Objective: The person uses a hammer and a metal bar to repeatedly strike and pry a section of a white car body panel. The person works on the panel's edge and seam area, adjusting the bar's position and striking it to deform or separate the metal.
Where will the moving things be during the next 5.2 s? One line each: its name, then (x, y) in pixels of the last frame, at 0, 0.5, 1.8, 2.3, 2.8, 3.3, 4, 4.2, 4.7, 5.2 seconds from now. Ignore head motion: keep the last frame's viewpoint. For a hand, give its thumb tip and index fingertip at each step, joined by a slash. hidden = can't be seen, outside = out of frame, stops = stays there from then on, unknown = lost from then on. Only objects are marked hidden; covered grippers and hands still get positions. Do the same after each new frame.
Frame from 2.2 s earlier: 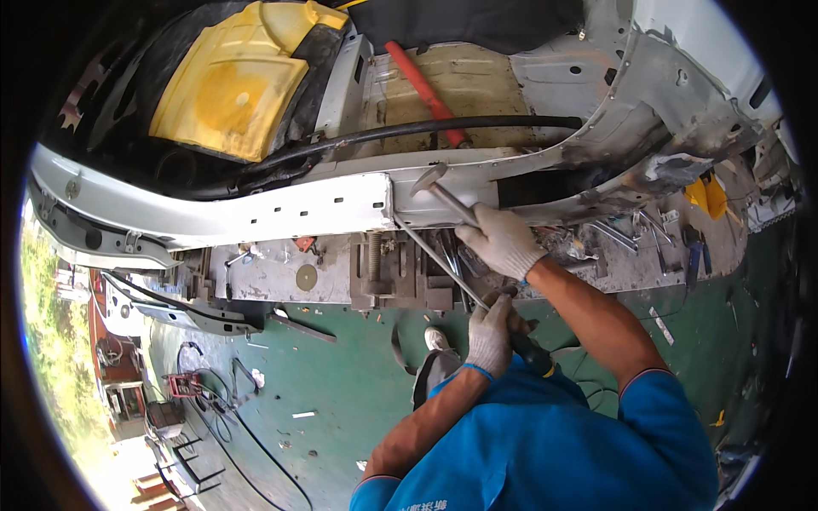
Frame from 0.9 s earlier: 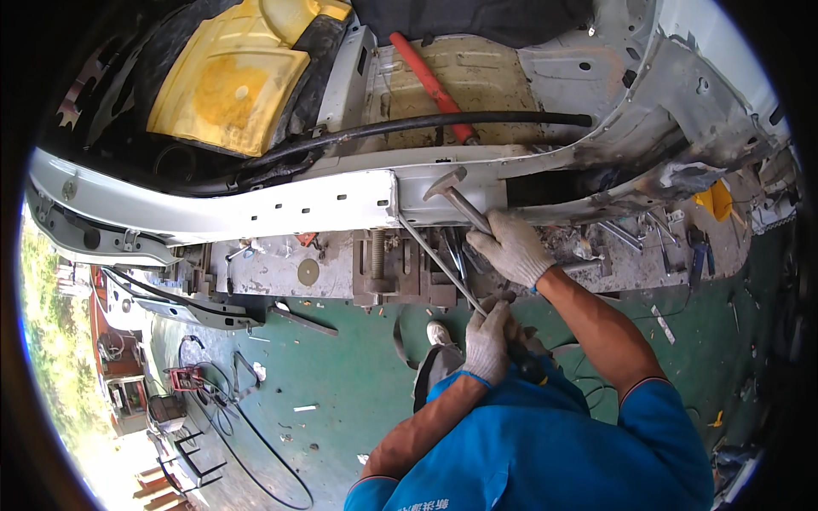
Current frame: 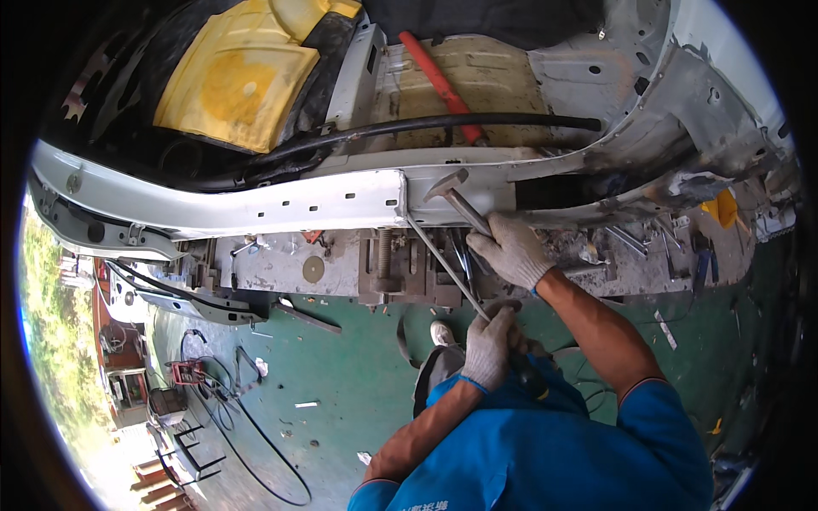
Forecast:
metal-handled hammer: (473, 215) (471, 217) (482, 215) (443, 218) (443, 203) (553, 297) (558, 341) (560, 339) (606, 334) (595, 321)
long screwdriver (pry bar) with green and yellow handle: (476, 304) (480, 302) (481, 296) (479, 297) (477, 297) (494, 301) (494, 281) (489, 283) (503, 272) (497, 267)
left hand: (507, 308)/(517, 306) (511, 304)/(522, 301) (513, 299)/(522, 292) (510, 301)/(519, 296) (509, 301)/(519, 295) (526, 345)/(534, 321) (523, 315)/(529, 295) (491, 274)/(500, 271) (496, 253)/(511, 258) (497, 247)/(508, 250)
right hand: (468, 237)/(490, 235) (467, 237)/(487, 235) (479, 238)/(499, 237) (450, 234)/(471, 227) (449, 223)/(469, 218) (541, 313)/(549, 311) (541, 373)/(552, 351) (535, 372)/(550, 356) (566, 364)/(591, 340) (565, 348)/(583, 324)

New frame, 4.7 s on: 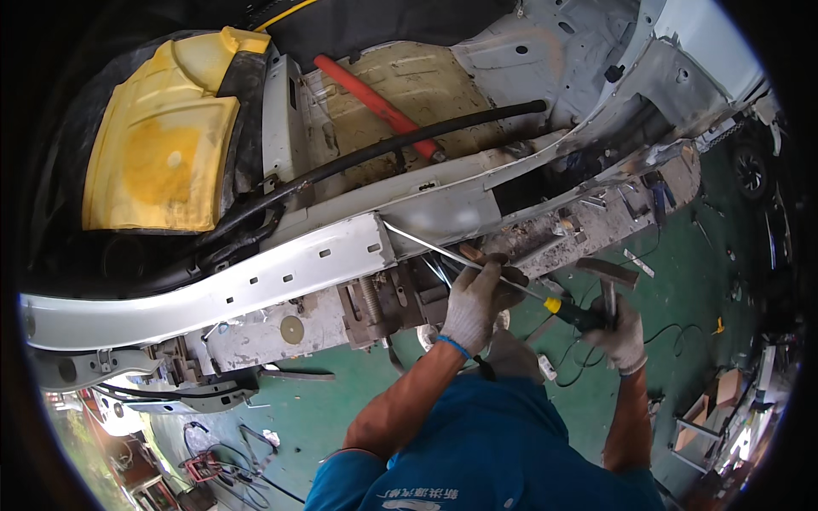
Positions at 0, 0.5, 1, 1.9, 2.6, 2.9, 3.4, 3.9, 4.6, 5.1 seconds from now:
metal-handled hammer: (610, 299) (593, 290) (574, 282) (607, 265) (375, 171) (383, 156) (409, 199) (432, 241) (413, 192) (431, 220)
long screwdriver (pry bar) with green and yellow handle: (500, 277) (491, 274) (485, 270) (498, 252) (510, 216) (514, 222) (511, 213) (526, 218) (516, 214) (517, 217)
left hand: (492, 264)/(504, 262) (489, 257)/(496, 255) (485, 249)/(490, 247) (544, 240)/(555, 239) (560, 216)/(568, 219) (551, 219)/(557, 217) (554, 210)/(557, 213) (559, 213)/(562, 213) stops
right hand: (584, 338)/(597, 309) (576, 323)/(583, 296) (562, 310)/(570, 291) (601, 288)/(605, 264) (396, 183)/(392, 142) (397, 167)/(405, 125) (424, 204)/(419, 157) (436, 223)/(427, 178) (431, 208)/(428, 153) (447, 222)/(443, 169)

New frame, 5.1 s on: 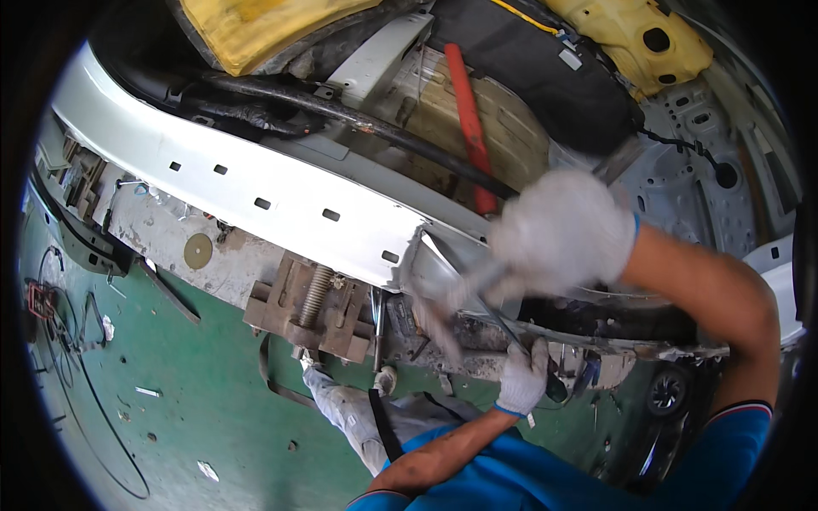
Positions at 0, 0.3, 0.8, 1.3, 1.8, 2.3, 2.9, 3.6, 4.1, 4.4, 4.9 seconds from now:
metal-handled hammer: (478, 280) (488, 250) (486, 247) (408, 358) (512, 433) (513, 425) (429, 451) (405, 425) (410, 469) (433, 466) (445, 451)
long screwdriver (pry bar) with green and yellow handle: (498, 319) (498, 318) (494, 316) (487, 325) (478, 338) (542, 360) (427, 400) (395, 358) (424, 425) (475, 415) (486, 379)
left hand: (540, 343)/(538, 346) (539, 342)/(538, 345) (538, 341)/(541, 343) (526, 391)/(527, 389) (528, 387)/(529, 382) (363, 220)/(383, 191) (391, 230)/(395, 203) (404, 219)/(393, 198) (394, 208)/(389, 195) (382, 204)/(377, 186) (354, 173)/(350, 131)
right hand: (495, 295)/(530, 244) (496, 281)/(533, 236) (500, 269)/(539, 236) (492, 379)/(504, 338) (498, 457)/(501, 421) (475, 441)/(488, 435) (403, 452)/(416, 447) (386, 430)/(393, 429) (385, 469)/(397, 464) (417, 464)/(417, 464) (433, 463)/(437, 450)

